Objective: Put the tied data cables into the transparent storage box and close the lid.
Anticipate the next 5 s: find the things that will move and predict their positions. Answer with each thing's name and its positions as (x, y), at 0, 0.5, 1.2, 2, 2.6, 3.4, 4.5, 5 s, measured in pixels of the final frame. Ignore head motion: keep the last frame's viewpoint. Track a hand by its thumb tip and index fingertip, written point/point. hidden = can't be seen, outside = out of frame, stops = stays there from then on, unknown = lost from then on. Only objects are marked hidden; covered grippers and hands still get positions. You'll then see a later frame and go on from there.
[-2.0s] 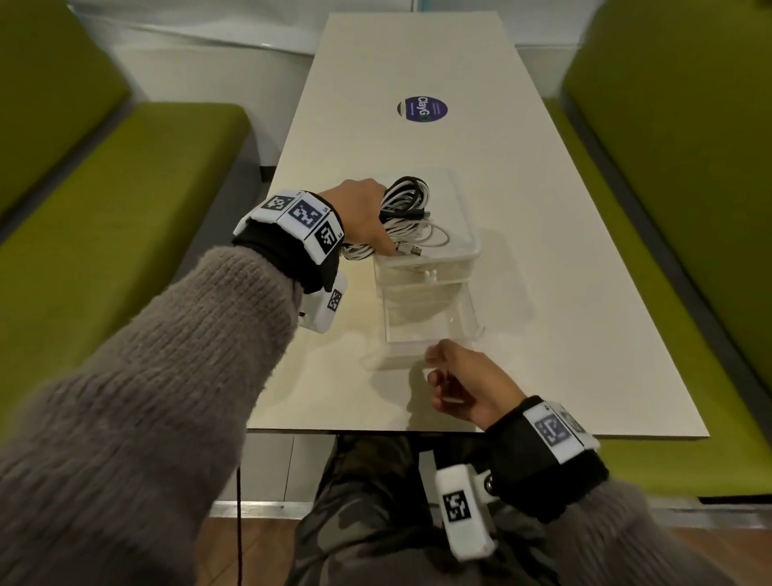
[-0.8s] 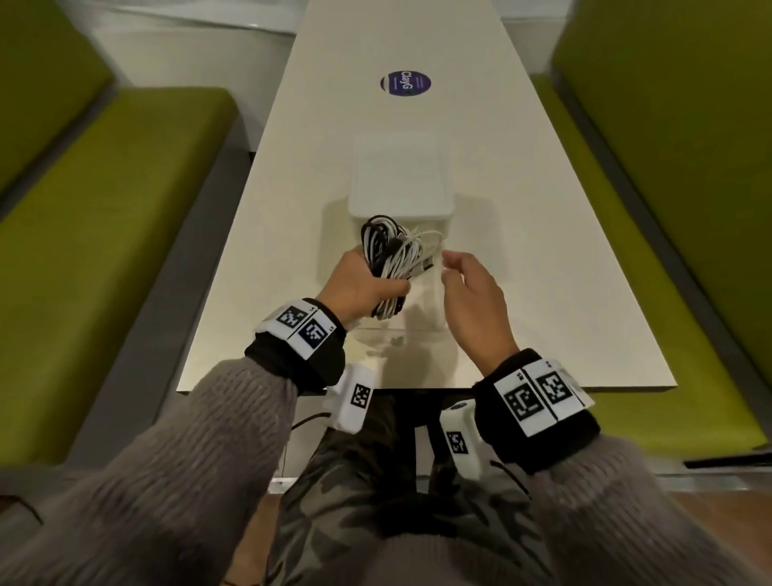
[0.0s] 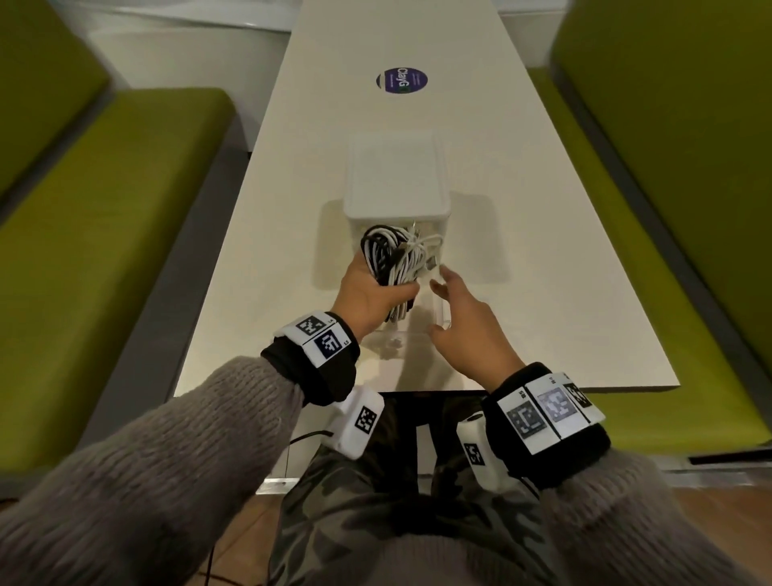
bundle of black and white cables: (396, 263) (394, 271) (387, 275) (377, 279) (387, 265) (394, 274) (402, 288) (398, 288)
left hand: (423, 285)/(403, 254) (415, 264)/(397, 266) (399, 274)/(362, 233) (372, 267)/(348, 223) (407, 277)/(352, 234) (405, 285)/(378, 246) (413, 285)/(375, 252) (396, 289)/(379, 258)
right hand: (434, 326)/(439, 259) (385, 270)/(410, 217) (380, 282)/(409, 240) (360, 289)/(393, 262) (368, 292)/(400, 252) (401, 243)/(416, 231) (430, 288)/(423, 283) (379, 325)/(391, 285)

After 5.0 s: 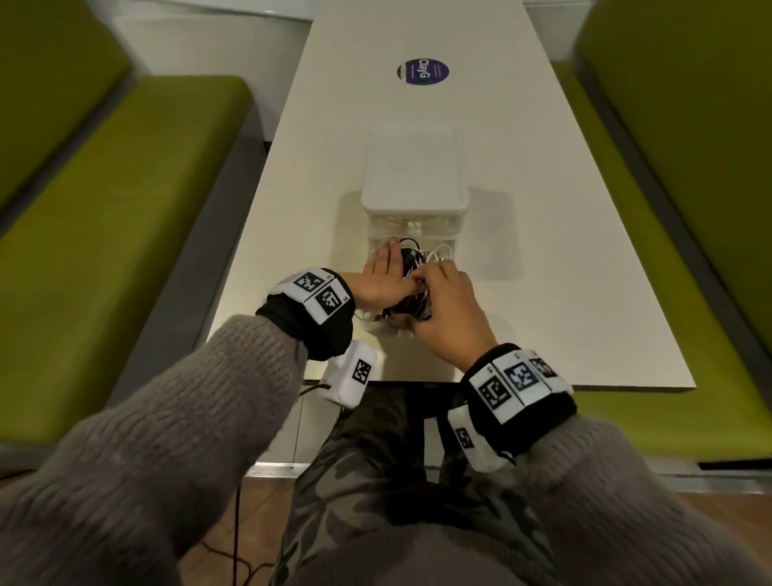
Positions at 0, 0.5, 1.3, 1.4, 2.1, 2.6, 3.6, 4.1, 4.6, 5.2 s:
bundle of black and white cables: (415, 280) (410, 278) (408, 276) (408, 277) (396, 269) (397, 271) (402, 262) (403, 265) (406, 257) (404, 252)
clear plastic drawer: (408, 302) (408, 302) (408, 302) (408, 302) (408, 302) (403, 274) (407, 273) (407, 279) (410, 275) (414, 277)
left hand: (413, 281)/(396, 250) (408, 280)/(394, 254) (413, 289)/(392, 240) (410, 279)/(400, 240) (394, 233)/(391, 193) (399, 235)/(401, 183) (387, 252)/(395, 187) (423, 241)/(398, 195) (427, 240)/(397, 196) (431, 306)/(413, 243)
right hand: (395, 315)/(408, 276) (380, 307)/(415, 277) (381, 319)/(402, 248) (382, 316)/(400, 248) (383, 305)/(387, 249) (388, 307)/(385, 253) (413, 301)/(411, 236) (414, 306)/(412, 239) (387, 265)/(408, 256) (416, 273)/(414, 269)

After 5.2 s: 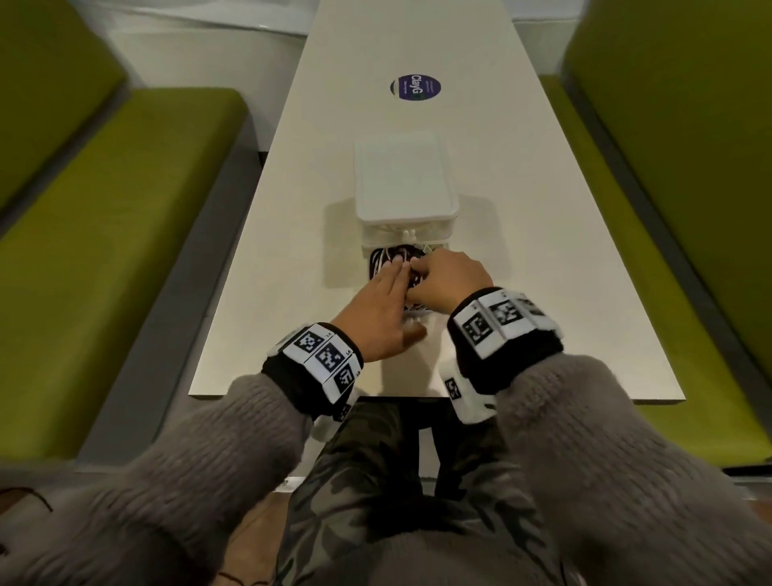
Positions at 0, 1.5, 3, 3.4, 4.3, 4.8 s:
bundle of black and white cables: (398, 268) (415, 277) (416, 269) (416, 268) (416, 260) (409, 262)
clear plastic drawer: (408, 292) (413, 291) (416, 282) (414, 281) (414, 273) (408, 276)
left hand: (425, 321)/(406, 259) (409, 309)/(406, 250) (409, 288)/(395, 256) (408, 287)/(406, 245) (404, 267)/(403, 248) (400, 270)/(369, 183)
right hand: (410, 289)/(408, 285) (428, 253)/(395, 194) (436, 250)/(398, 194) (433, 250)/(397, 195) (421, 263)/(397, 195) (440, 259)/(402, 206)

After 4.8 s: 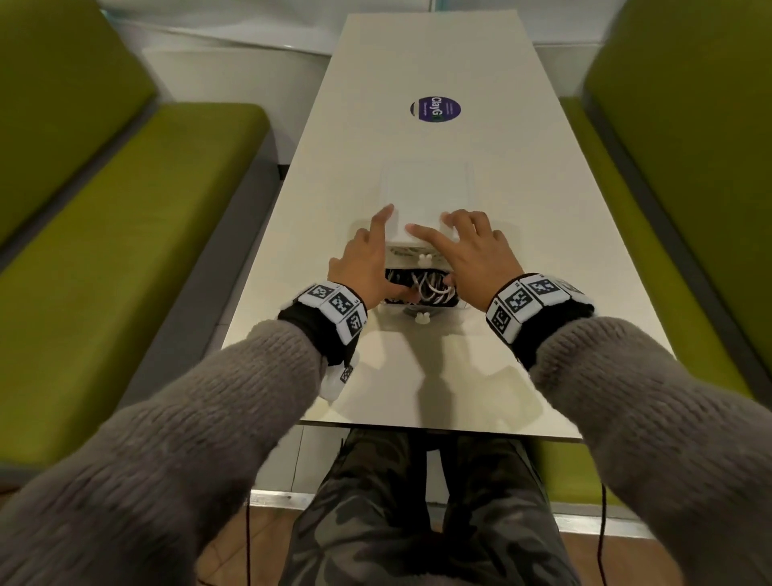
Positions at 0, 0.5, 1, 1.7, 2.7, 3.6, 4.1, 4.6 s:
bundle of black and white cables: (425, 286) (423, 287) (422, 279) (425, 281) (436, 280) (419, 280) (418, 266) (447, 240)
clear plastic drawer: (423, 301) (425, 300) (424, 291) (425, 291) (430, 287) (420, 281) (418, 266) (446, 240)
translucent storage box with white top: (426, 214) (426, 214) (426, 214) (426, 214) (426, 214) (425, 217) (427, 201) (439, 179)
left hand: (415, 295)/(387, 206) (408, 310)/(397, 219) (410, 270)/(394, 214) (401, 297)/(394, 217) (420, 269)/(389, 221) (400, 276)/(399, 221) (389, 263)/(405, 203) (422, 212)/(432, 183)
right hand: (457, 285)/(420, 230) (436, 316)/(417, 224) (441, 277)/(419, 222) (437, 299)/(420, 227) (469, 277)/(418, 228) (445, 278)/(420, 237) (441, 268)/(418, 211) (476, 394)/(471, 356)

